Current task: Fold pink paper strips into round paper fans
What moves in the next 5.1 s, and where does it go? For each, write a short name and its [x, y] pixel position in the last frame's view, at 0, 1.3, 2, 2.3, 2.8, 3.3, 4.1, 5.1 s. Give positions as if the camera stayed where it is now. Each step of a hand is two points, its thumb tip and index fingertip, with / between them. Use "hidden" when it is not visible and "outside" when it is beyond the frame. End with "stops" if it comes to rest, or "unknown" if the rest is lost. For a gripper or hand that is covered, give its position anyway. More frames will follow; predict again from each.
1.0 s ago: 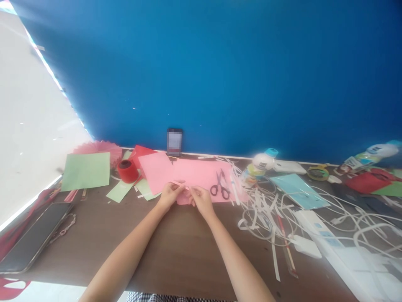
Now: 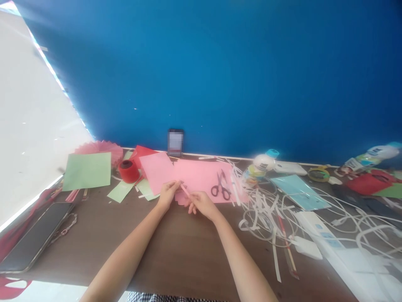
folded pink paper strip: [186, 192] [186, 206] [195, 193] [194, 191] [194, 189] [193, 187] [196, 191] [196, 191]
left hand: [180, 181]/[184, 183] [194, 199]/[187, 209] [187, 193]/[190, 194] [185, 191]/[186, 193] [185, 191]/[185, 187] [182, 186]/[180, 187] [185, 198]/[185, 196] [187, 192]/[187, 197]
right hand: [188, 194]/[186, 200] [198, 186]/[198, 191] [202, 186]/[204, 189] [204, 184]/[205, 187] [208, 183]/[211, 180] stops

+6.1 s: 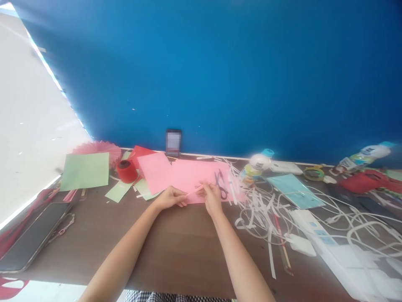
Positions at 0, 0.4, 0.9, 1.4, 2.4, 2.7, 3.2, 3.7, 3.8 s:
folded pink paper strip: [193, 193] [195, 190] [194, 192] [197, 197] [181, 186] [181, 187] [183, 187] [186, 191] [186, 191]
thin white tape roll: [240, 224] [240, 224] [240, 224] [240, 224] [242, 230] [260, 198] [216, 183] [199, 193] [197, 192]
left hand: [187, 198]/[189, 199] [185, 195]/[186, 192] [183, 193]/[183, 190] [191, 206]/[190, 208] [182, 189]/[184, 193] [182, 190]/[185, 192] [184, 190]/[186, 195] [188, 192]/[190, 196] [187, 192]/[190, 195]
right hand: [204, 181]/[200, 183] [208, 180]/[204, 183] [206, 183]/[208, 192] [203, 183]/[208, 194] [251, 234]/[253, 235] [270, 198]/[271, 194] [227, 177]/[226, 176] [209, 186]/[207, 181] [217, 185]/[214, 181]

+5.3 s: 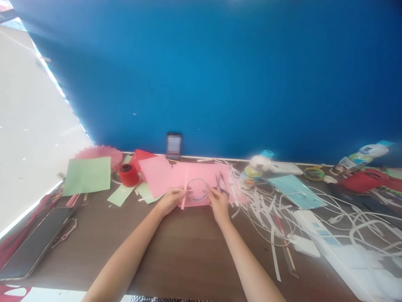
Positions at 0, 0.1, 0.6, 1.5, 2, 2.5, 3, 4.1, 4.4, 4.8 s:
folded pink paper strip: [185, 189] [185, 188] [181, 187] [184, 188] [185, 190] [188, 190] [193, 187] [196, 195] [190, 188] [187, 191]
thin white tape roll: [197, 190] [196, 190] [195, 188] [193, 189] [194, 188] [211, 192] [212, 190] [214, 192] [208, 195] [205, 193]
left hand: [186, 193]/[188, 195] [185, 192]/[186, 195] [183, 189]/[186, 191] [183, 190]/[185, 192] [186, 192]/[189, 193] [189, 193]/[189, 194] [187, 191]/[188, 196] [196, 199]/[197, 199] [190, 193]/[186, 186] [182, 187]/[182, 185]
right hand: [208, 190]/[205, 186] [206, 191]/[204, 186] [204, 192]/[205, 186] [205, 192]/[203, 190] [213, 188]/[207, 192] [216, 187]/[215, 186] [208, 192]/[211, 187] [212, 189]/[217, 186] [198, 198]/[209, 183] [198, 198]/[202, 185]

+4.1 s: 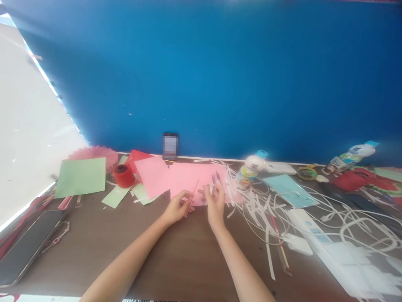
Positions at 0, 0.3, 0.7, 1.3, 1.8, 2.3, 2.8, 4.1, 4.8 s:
folded pink paper strip: [192, 195] [186, 189] [183, 191] [187, 188] [189, 190] [191, 192] [192, 193] [188, 189] [190, 190]
thin white tape roll: [209, 192] [204, 195] [200, 193] [212, 195] [198, 199] [196, 200] [198, 200] [194, 195] [196, 196]
left hand: [192, 199]/[193, 199] [186, 193]/[182, 187] [178, 187]/[178, 185] [175, 185]/[173, 184] [178, 187]/[181, 184] [185, 194]/[190, 188] [186, 196]/[192, 189] [175, 184]/[180, 183] [176, 185]/[180, 184]
right hand: [208, 189]/[213, 186] [194, 198]/[205, 183] [194, 198]/[198, 185] [215, 191]/[212, 185] [195, 197]/[187, 193] [191, 196]/[194, 185] [193, 195]/[197, 183] [197, 200]/[188, 194] [199, 200]/[189, 192]

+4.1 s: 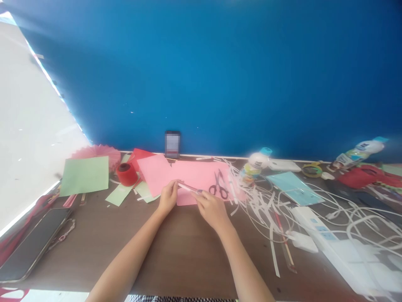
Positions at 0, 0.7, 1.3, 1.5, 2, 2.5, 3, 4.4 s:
folded pink paper strip: [190, 187] [193, 188] [193, 188] [193, 188] [192, 188] [189, 188] [176, 177] [172, 175]
thin white tape roll: [197, 193] [199, 194] [200, 194] [200, 194] [198, 195] [196, 194] [193, 190] [187, 187]
left hand: [177, 182]/[183, 181] [178, 183]/[183, 182] [178, 184]/[182, 182] [179, 184]/[183, 183] [176, 181]/[182, 182] [182, 185]/[184, 181] [168, 177]/[168, 176] [165, 175]/[165, 173]
right hand: [200, 198]/[191, 192] [202, 198]/[192, 190] [204, 198]/[193, 188] [204, 198]/[193, 187] [201, 199]/[191, 188] [199, 199]/[189, 188] [196, 198]/[190, 196] [194, 208]/[181, 205]

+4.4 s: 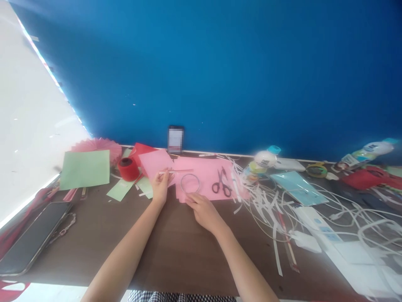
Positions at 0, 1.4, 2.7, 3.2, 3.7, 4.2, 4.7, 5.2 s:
folded pink paper strip: [175, 171] [177, 172] [181, 176] [182, 178] [183, 178] [184, 179] [177, 181] [174, 183]
thin white tape roll: [190, 184] [190, 186] [203, 190] [207, 190] [208, 191] [210, 192] [204, 192] [202, 194]
left hand: [168, 171]/[168, 169] [169, 172]/[169, 170] [171, 174]/[171, 172] [173, 174]/[173, 173] [172, 174]/[172, 172] [173, 173]/[175, 171] [191, 186]/[190, 182] [192, 187]/[188, 184]
right hand: [197, 205]/[184, 202] [203, 193]/[199, 189] [206, 195]/[195, 185] [209, 195]/[197, 185] [203, 192]/[200, 181] [204, 188]/[201, 185] [200, 190]/[197, 185] [199, 190]/[195, 188]

